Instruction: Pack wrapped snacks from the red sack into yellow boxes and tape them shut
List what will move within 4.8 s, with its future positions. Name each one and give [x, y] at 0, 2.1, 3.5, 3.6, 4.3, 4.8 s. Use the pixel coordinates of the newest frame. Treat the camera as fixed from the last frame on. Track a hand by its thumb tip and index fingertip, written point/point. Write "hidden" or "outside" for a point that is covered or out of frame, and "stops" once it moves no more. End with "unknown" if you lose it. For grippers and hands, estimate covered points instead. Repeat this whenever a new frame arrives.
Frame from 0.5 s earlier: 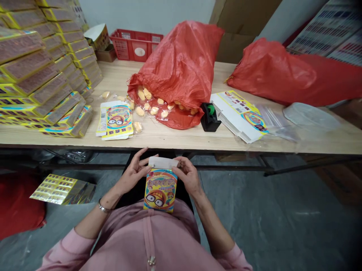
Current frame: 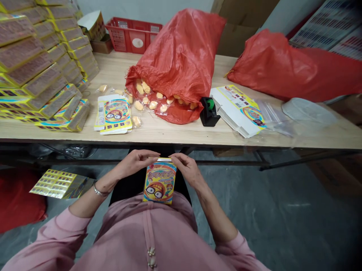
yellow cartoon snack box: [160, 181] [152, 159] [163, 162] [163, 158] [161, 150] [157, 161]
left hand: [159, 160]/[162, 157] [147, 147]/[149, 143] [158, 148]/[157, 143] [157, 146]/[156, 142] [156, 159]/[161, 151] [154, 157]/[158, 151]
right hand: [172, 158]/[169, 159] [170, 99]/[172, 91] unknown

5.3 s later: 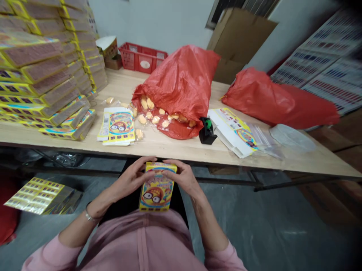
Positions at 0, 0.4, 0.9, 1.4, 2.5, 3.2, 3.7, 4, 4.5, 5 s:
yellow cartoon snack box: [157, 187] [140, 190] [140, 198] [152, 210] [151, 178] [148, 176] [143, 174] [149, 173] stops
wrapped yellow snack: hidden hidden hidden hidden hidden [171, 143] [180, 144] [177, 147] [155, 156] hidden
left hand: [154, 176]/[155, 160] [138, 172]/[140, 165] [129, 209]/[138, 187] [142, 209]/[146, 197] [151, 177]/[150, 169] [148, 176]/[146, 169] [143, 174]/[140, 168] [147, 174]/[146, 165] stops
right hand: [162, 172]/[162, 163] [175, 133]/[170, 128] [171, 115]/[171, 112] [176, 123]/[175, 125] [163, 142]/[166, 129] [175, 146]/[172, 140] [183, 146]/[182, 144] [175, 152]/[178, 146] [164, 158]/[156, 158] [177, 144]/[178, 138]

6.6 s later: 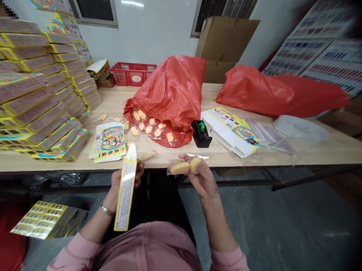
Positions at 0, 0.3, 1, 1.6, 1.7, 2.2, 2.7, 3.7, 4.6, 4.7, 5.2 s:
yellow cartoon snack box: [126, 192] [135, 207] [153, 199] [152, 202] [152, 202] [149, 200] [148, 201] [139, 199] [145, 192] [143, 193] [144, 198]
handful of wrapped yellow snacks: [186, 166] [161, 167] [163, 173] [158, 168] [165, 166] [158, 177] [156, 177] [140, 189] [146, 189] hidden hidden
wrapped yellow snack: hidden hidden hidden hidden hidden hidden hidden hidden [158, 179] [145, 189] [143, 187]
left hand: [128, 164]/[135, 162] [134, 182]/[140, 179] [154, 191]/[154, 180] [154, 194]/[152, 184] [152, 195]/[151, 184] [151, 198]/[150, 183] [150, 198]/[150, 183] [137, 198]/[137, 186] [143, 202]/[142, 185] [147, 202]/[146, 184] [148, 203]/[147, 187]
right hand: [196, 164]/[188, 159] [171, 159]/[157, 159] [170, 169]/[167, 167] [167, 165]/[166, 168] [172, 164]/[170, 164] [158, 176]/[160, 174] [159, 174]/[158, 171] [155, 166]/[154, 163] [162, 178]/[161, 171] [156, 190]/[148, 192] [149, 190]/[145, 192]

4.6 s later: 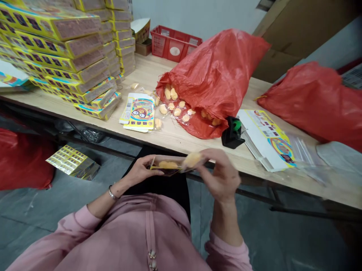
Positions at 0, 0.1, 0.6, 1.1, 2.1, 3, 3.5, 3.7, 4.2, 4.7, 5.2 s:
yellow cartoon snack box: [166, 166] [164, 167] [161, 171] [160, 174] [160, 172] [161, 172] [159, 181] [159, 181] [158, 181] [158, 183] [160, 185]
wrapped yellow snack: [192, 160] [175, 164] [165, 162] [164, 162] [163, 161] hidden hidden hidden hidden hidden hidden
left hand: [164, 174]/[164, 160] [166, 175]/[167, 160] [165, 176]/[165, 162] [164, 178]/[165, 163] [162, 172]/[160, 159] [159, 168]/[159, 160] [154, 164]/[158, 167] [156, 163]/[158, 164] [159, 160]/[160, 164] [160, 166]/[163, 164] [158, 177]/[166, 169]
right hand: [195, 160]/[200, 153] [185, 169]/[178, 168] [171, 166]/[165, 166] [172, 168]/[164, 167] [168, 170]/[166, 167] [173, 169]/[179, 157] [171, 173]/[171, 172] [170, 171]/[172, 169] [170, 169]/[168, 167] [171, 169]/[169, 167] [173, 181]/[169, 175]

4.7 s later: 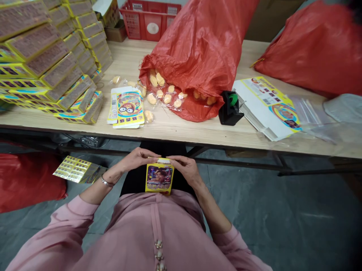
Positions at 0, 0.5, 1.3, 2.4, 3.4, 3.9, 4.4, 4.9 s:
yellow cartoon snack box: [159, 177] [161, 179] [157, 169] [157, 168] [155, 163] [156, 168] [147, 174] outside
left hand: [158, 160]/[162, 158] [158, 171]/[164, 162] [158, 159]/[158, 154] [152, 166]/[157, 158] [153, 167]/[159, 159] [153, 165]/[159, 158] [141, 181]/[147, 170] unknown
right hand: [170, 161]/[167, 159] [173, 173]/[169, 167] [246, 121]/[247, 117] [233, 122]/[235, 127] [156, 162]/[159, 175] [158, 168]/[167, 168] [147, 181]/[149, 170] [148, 149]/[144, 145]

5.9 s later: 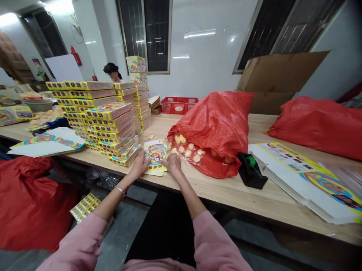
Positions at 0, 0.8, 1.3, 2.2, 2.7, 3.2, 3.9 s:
yellow cartoon snack box: [156, 155] [177, 208] [185, 217] [189, 218] [188, 225] [186, 240] [184, 239]
left hand: [151, 159]/[147, 152] [176, 199]/[175, 184] [181, 223]/[178, 193] [186, 208]/[184, 210] [181, 207]/[179, 190] [179, 211]/[178, 216] [184, 204]/[187, 208]
right hand: [161, 160]/[166, 160] [183, 192]/[193, 189] [188, 207]/[193, 207] [196, 210]/[199, 215] [200, 218]/[215, 201] [201, 219]/[200, 227] [202, 211]/[194, 214]

